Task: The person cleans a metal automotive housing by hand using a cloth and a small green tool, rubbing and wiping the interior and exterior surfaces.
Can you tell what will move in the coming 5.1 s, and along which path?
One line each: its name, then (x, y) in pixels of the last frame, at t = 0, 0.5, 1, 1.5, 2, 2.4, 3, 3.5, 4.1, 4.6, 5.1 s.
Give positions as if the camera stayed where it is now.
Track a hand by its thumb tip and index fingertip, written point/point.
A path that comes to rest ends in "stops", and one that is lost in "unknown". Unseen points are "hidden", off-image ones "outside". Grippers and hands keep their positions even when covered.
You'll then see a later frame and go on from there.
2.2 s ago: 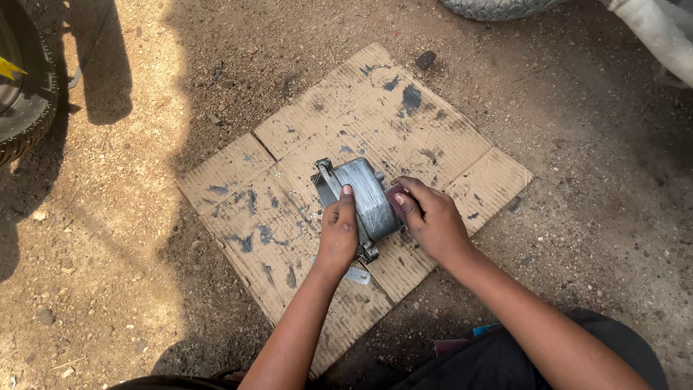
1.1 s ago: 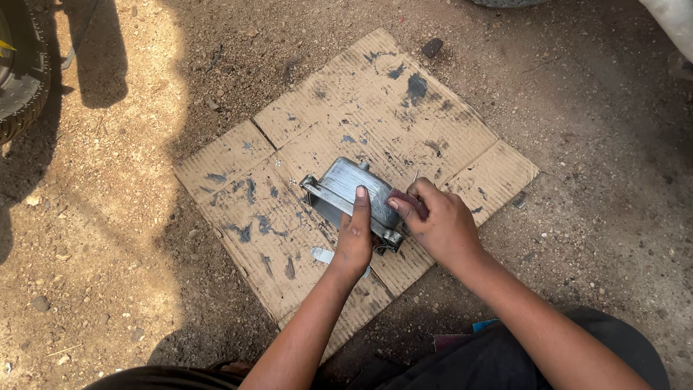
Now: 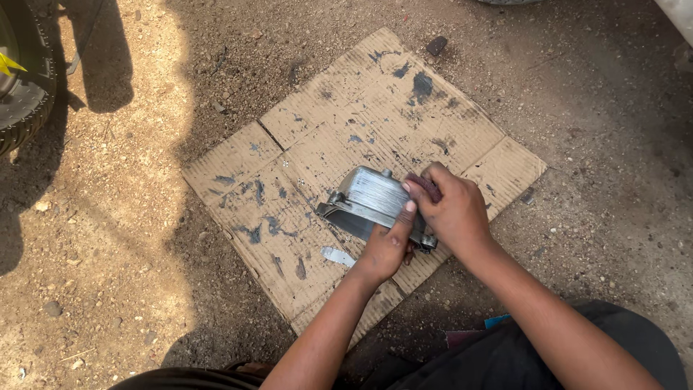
silver metal housing: (374, 206) (376, 206) (371, 202) (376, 204) (372, 199) (372, 202) (365, 200) (361, 196) (369, 195) (370, 197) (374, 200)
folded maroon sandpaper: (421, 186) (426, 194) (422, 197) (435, 206) (428, 207) (425, 195) (424, 188) (412, 189) (399, 193) (404, 199) (417, 214)
left hand: (405, 199)/(411, 216) (400, 199)/(409, 216) (385, 187)/(400, 219) (400, 194)/(414, 223) (394, 190)/(408, 218) (393, 190)/(409, 213) (374, 180)/(396, 193) (339, 163)/(354, 174) (366, 176)/(371, 176) (364, 178)/(370, 177) (371, 183)/(378, 181)
right hand: (409, 189)/(432, 197) (409, 196)/(430, 200) (408, 195)/(432, 202) (416, 204)/(438, 209) (412, 204)/(433, 212) (412, 195)/(430, 201) (410, 190)/(431, 196) (416, 190)/(425, 187) (398, 186)/(413, 195) (403, 195)/(416, 206) (414, 203)/(420, 206)

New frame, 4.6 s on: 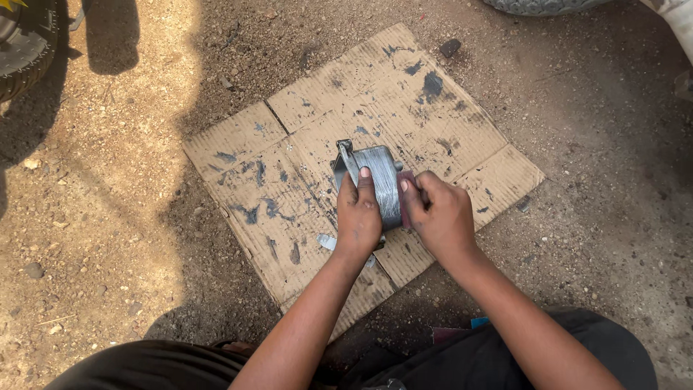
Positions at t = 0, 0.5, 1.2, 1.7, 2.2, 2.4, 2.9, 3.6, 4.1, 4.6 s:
folded maroon sandpaper: (405, 193) (416, 208) (409, 180) (410, 190) (409, 224) (413, 172) (395, 199) (390, 170) stops
left hand: (366, 168)/(371, 168) (373, 174)/(379, 173) (383, 179)/(387, 181) (377, 174)/(383, 176) (382, 175)/(395, 184) (388, 181)/(396, 194) (376, 178)/(401, 197) (373, 176)/(395, 199) (368, 173)/(392, 194) (364, 172)/(386, 189)
right hand: (404, 188)/(416, 200) (415, 197)/(421, 201) (409, 186)/(419, 197) (408, 190)/(418, 202) (407, 213)/(416, 225) (408, 181)/(418, 196) (395, 191)/(407, 204) (391, 178)/(402, 189) (391, 181)/(401, 190) (390, 174)/(403, 186)

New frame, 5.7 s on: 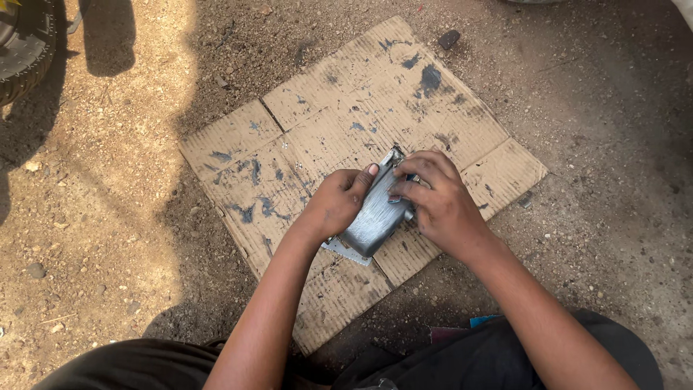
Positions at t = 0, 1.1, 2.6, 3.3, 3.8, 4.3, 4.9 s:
silver metal housing: (374, 211) (370, 210) (364, 260) (367, 245) (340, 230) (342, 238) (347, 255)
grey cloth rag: hidden hidden outside (377, 218) (353, 242) (350, 216) (357, 233)
left hand: (376, 168)/(371, 195) (368, 165)/(370, 195) (357, 219)/(353, 248) (349, 212)/(360, 227) (334, 181)/(351, 193) (334, 176)/(346, 181) (332, 190)/(345, 199)
right hand: (417, 194)/(398, 187) (390, 200)/(381, 205) outside (385, 240)/(398, 237) (359, 295)/(359, 276) (351, 254)/(355, 234) (361, 269)/(368, 246)

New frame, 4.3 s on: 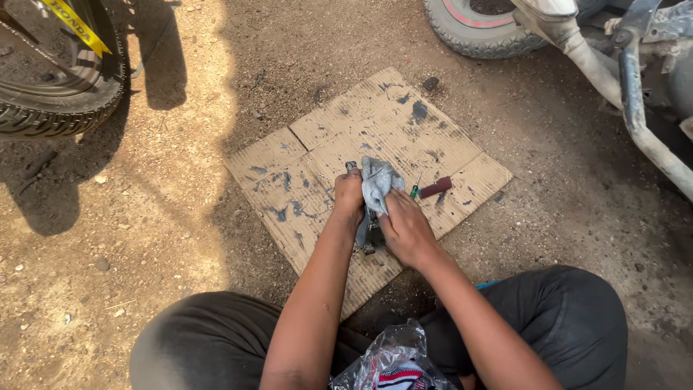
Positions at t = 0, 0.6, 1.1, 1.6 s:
silver metal housing: (366, 217) (371, 228) (379, 220) (356, 186)
grey cloth rag: (380, 184) (384, 199) (427, 182) (483, 238)
left hand: (360, 167)/(369, 171) (360, 175)/(369, 183) (353, 194)/(365, 192) (321, 184)/(333, 170)
right hand: (382, 211)/(384, 199) (388, 225)/(392, 211) (455, 152)/(441, 159) (537, 210)/(517, 203)

